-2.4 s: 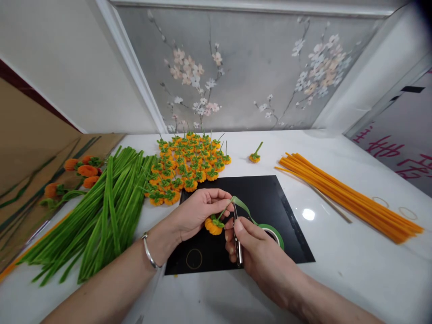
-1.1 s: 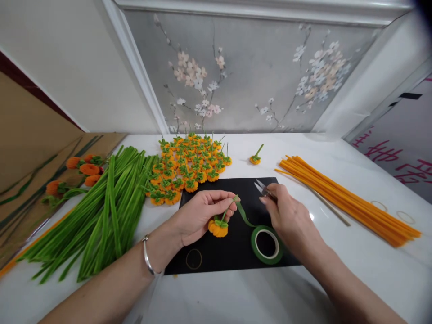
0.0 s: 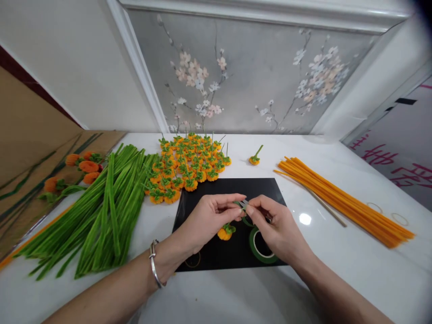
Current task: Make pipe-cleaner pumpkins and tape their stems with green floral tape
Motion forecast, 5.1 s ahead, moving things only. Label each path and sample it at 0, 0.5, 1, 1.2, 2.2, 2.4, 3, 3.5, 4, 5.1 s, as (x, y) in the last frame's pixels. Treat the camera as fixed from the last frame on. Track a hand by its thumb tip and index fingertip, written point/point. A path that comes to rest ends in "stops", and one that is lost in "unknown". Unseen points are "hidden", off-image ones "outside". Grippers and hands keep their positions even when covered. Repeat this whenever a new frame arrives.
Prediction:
orange pipe-cleaner pumpkin: (225, 232) (225, 231) (223, 232) hidden hidden hidden hidden hidden hidden (225, 210)
left hand: (245, 211)/(247, 198) (244, 213)/(243, 202) (242, 211)/(246, 207) (243, 213)/(246, 206) (237, 213)/(242, 219) (234, 207)/(238, 211) (246, 222)/(244, 224) (241, 216)/(239, 227) (235, 208)/(239, 212) (240, 212)/(245, 215)
right hand: (247, 208)/(247, 217) (246, 208)/(247, 216) (254, 200)/(250, 208) (245, 207)/(246, 215) (246, 212)/(251, 226) (253, 201)/(256, 218) (250, 213)/(247, 225) (248, 213)/(253, 229) (252, 203)/(248, 212) (253, 210)/(245, 214)

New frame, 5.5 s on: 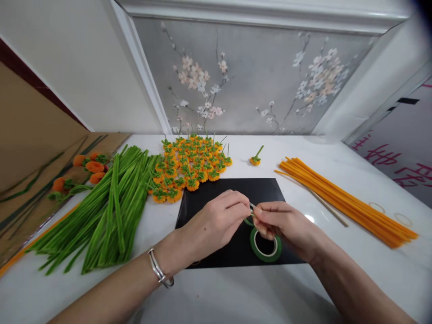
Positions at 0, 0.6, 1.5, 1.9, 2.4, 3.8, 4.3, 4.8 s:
orange pipe-cleaner pumpkin: (229, 206) (235, 203) (186, 198) stops
left hand: (245, 213)/(253, 223) (241, 212)/(248, 219) (182, 198)/(185, 197) (175, 200)/(176, 182) (191, 234)/(197, 233) (229, 212)/(230, 225) (237, 192)/(243, 191) (240, 195)/(247, 197)
right hand: (251, 209)/(259, 228) (250, 210)/(257, 225) (243, 229)/(237, 238) (258, 208)/(252, 220) (278, 194)/(268, 182) (280, 200)/(273, 199) (279, 193)/(275, 196) (281, 190)/(277, 194)

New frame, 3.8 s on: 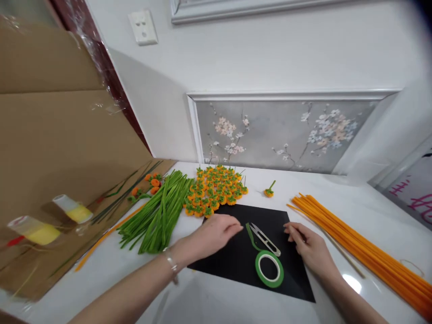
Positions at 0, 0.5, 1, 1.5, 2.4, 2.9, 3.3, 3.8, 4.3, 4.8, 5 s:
orange pipe-cleaner pumpkin: (269, 192) (269, 192) (269, 192) (269, 192) (252, 217) (254, 217) (245, 211) (248, 221) (248, 227) (248, 232) (249, 232)
left hand: (241, 225)/(241, 235) (252, 214)/(257, 214) (253, 217)/(259, 219) (252, 218)/(258, 220) (249, 211)/(252, 203) (255, 221)/(254, 215) (244, 208)/(242, 206) (248, 218)/(250, 210) (247, 222)/(249, 215) (249, 228)/(251, 225) (250, 226)/(251, 225)
right hand: (288, 227)/(285, 227) (289, 222)/(286, 225) (292, 219)/(289, 223) (283, 204)/(279, 203) (265, 201)/(263, 208) (273, 208)/(266, 202) (251, 228)/(257, 233) (265, 216)/(263, 219) (257, 224)/(255, 227) (253, 228)/(253, 228) (253, 227)/(252, 226)

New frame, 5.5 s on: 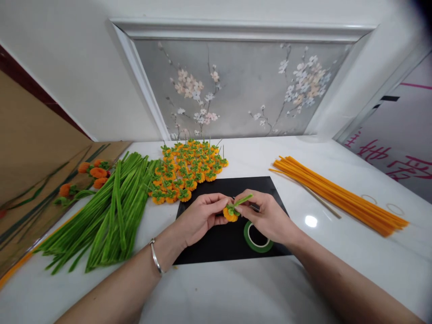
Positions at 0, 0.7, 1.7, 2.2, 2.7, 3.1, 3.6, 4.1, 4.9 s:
orange pipe-cleaner pumpkin: (231, 212) (231, 215) (232, 215) (234, 212) (232, 211) (235, 206) (232, 202) stops
left hand: (231, 199)/(232, 205) (234, 210)/(232, 209) (236, 210)/(229, 209) (236, 211)/(238, 209) (233, 207)/(242, 209) (234, 209)/(245, 206) (231, 194)/(236, 196) (236, 208)/(236, 193) (236, 209)/(237, 197)
right hand: (237, 206)/(232, 209) (238, 208)/(233, 213) (240, 207)/(240, 213) (245, 209)/(246, 215) (239, 206)/(239, 214) (241, 205)/(241, 215) (241, 202)/(240, 209) (241, 200)/(239, 204) (240, 201)/(239, 206)

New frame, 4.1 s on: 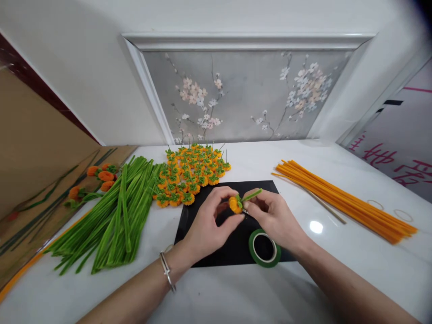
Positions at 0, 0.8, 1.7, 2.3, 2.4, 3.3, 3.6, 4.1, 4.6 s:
orange pipe-cleaner pumpkin: (236, 204) (235, 207) (229, 210) (236, 216) (233, 208) (230, 212) (234, 223) (220, 220) (208, 218)
left hand: (240, 211)/(239, 196) (239, 212)/(241, 201) (234, 212)/(235, 216) (239, 207)/(239, 203) (242, 214)/(240, 204) (240, 220)/(241, 212) (237, 217)/(240, 219) (228, 212)/(226, 216) (220, 208)/(214, 211)
right hand: (244, 203)/(243, 207) (243, 205)/(242, 209) (239, 210)/(245, 221) (241, 205)/(241, 214) (242, 204)/(241, 211) (242, 208)/(239, 210) (242, 209)/(235, 215) (245, 209)/(237, 206) (270, 227)/(264, 228)

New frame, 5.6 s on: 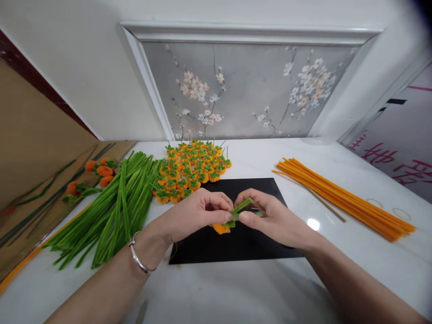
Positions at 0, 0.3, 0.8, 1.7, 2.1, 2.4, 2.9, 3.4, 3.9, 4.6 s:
orange pipe-cleaner pumpkin: (223, 226) (227, 228) (232, 210) (230, 212) (228, 205) (227, 208) (226, 224) (225, 222) (224, 232) (228, 230)
left hand: (233, 217)/(235, 226) (234, 218)/(238, 226) (239, 213)/(246, 202) (231, 189)/(238, 198) (239, 215)/(238, 202) (241, 219)/(241, 206) (236, 216)/(234, 209) (235, 202)/(236, 205) (230, 224)/(234, 214) (236, 222)/(237, 211)
right hand: (238, 217)/(235, 211) (234, 216)/(239, 225) (240, 201)/(241, 212) (241, 207)/(238, 210) (240, 203)/(239, 207) (239, 206)/(237, 210) (235, 211)/(235, 218) (237, 211)/(233, 216) (234, 217)/(232, 225) (239, 214)/(238, 219)

